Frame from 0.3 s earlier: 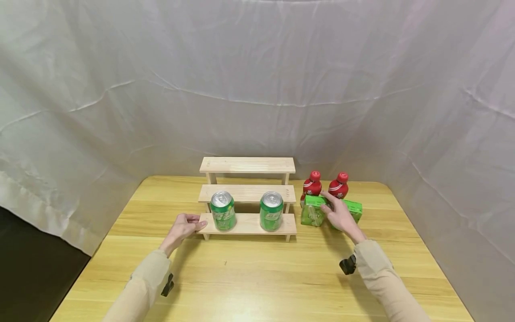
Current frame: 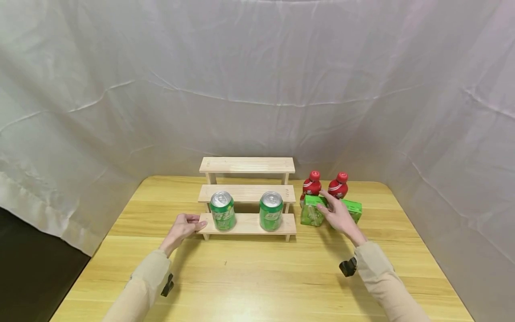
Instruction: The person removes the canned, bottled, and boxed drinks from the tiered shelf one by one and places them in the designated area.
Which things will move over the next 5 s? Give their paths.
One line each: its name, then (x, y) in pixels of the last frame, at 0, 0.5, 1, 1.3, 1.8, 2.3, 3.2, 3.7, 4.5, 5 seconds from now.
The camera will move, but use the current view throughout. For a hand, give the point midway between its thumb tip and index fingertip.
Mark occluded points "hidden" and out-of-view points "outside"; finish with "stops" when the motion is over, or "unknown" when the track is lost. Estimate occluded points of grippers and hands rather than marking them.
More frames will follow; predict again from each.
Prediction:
green soda can: (270, 211) (270, 211) (270, 211) (270, 211) (270, 211) (270, 211) (270, 211) (270, 211) (271, 212) (283, 214)
right hand: (320, 197) (317, 197) (310, 200) (303, 202) (294, 205) (287, 208) (284, 208) (279, 205) (271, 205) (285, 207)

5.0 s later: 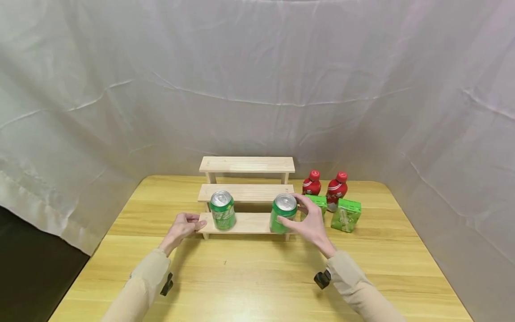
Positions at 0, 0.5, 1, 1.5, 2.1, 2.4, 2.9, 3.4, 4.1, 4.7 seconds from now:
green soda can: (283, 214) (308, 214) (323, 218) (324, 222) (323, 230) (324, 228) (324, 228) (324, 228) (340, 229) (340, 229)
right hand: (285, 206) (312, 208) (327, 211) (328, 215) (327, 224) (328, 222) (327, 220) (327, 220) (344, 221) (319, 207)

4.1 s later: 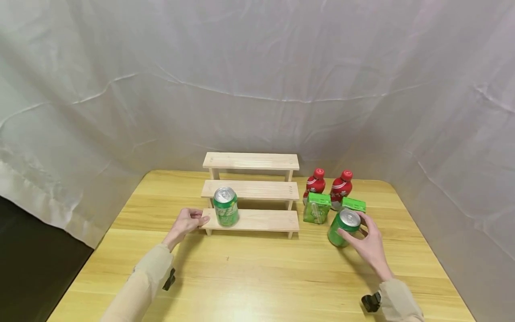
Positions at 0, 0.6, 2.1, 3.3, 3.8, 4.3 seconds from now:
green soda can: (226, 207) (226, 207) (226, 206) (248, 207) (277, 208) (302, 209)
right hand: (348, 221) (323, 205) (229, 201) (248, 201) (279, 200) (306, 201)

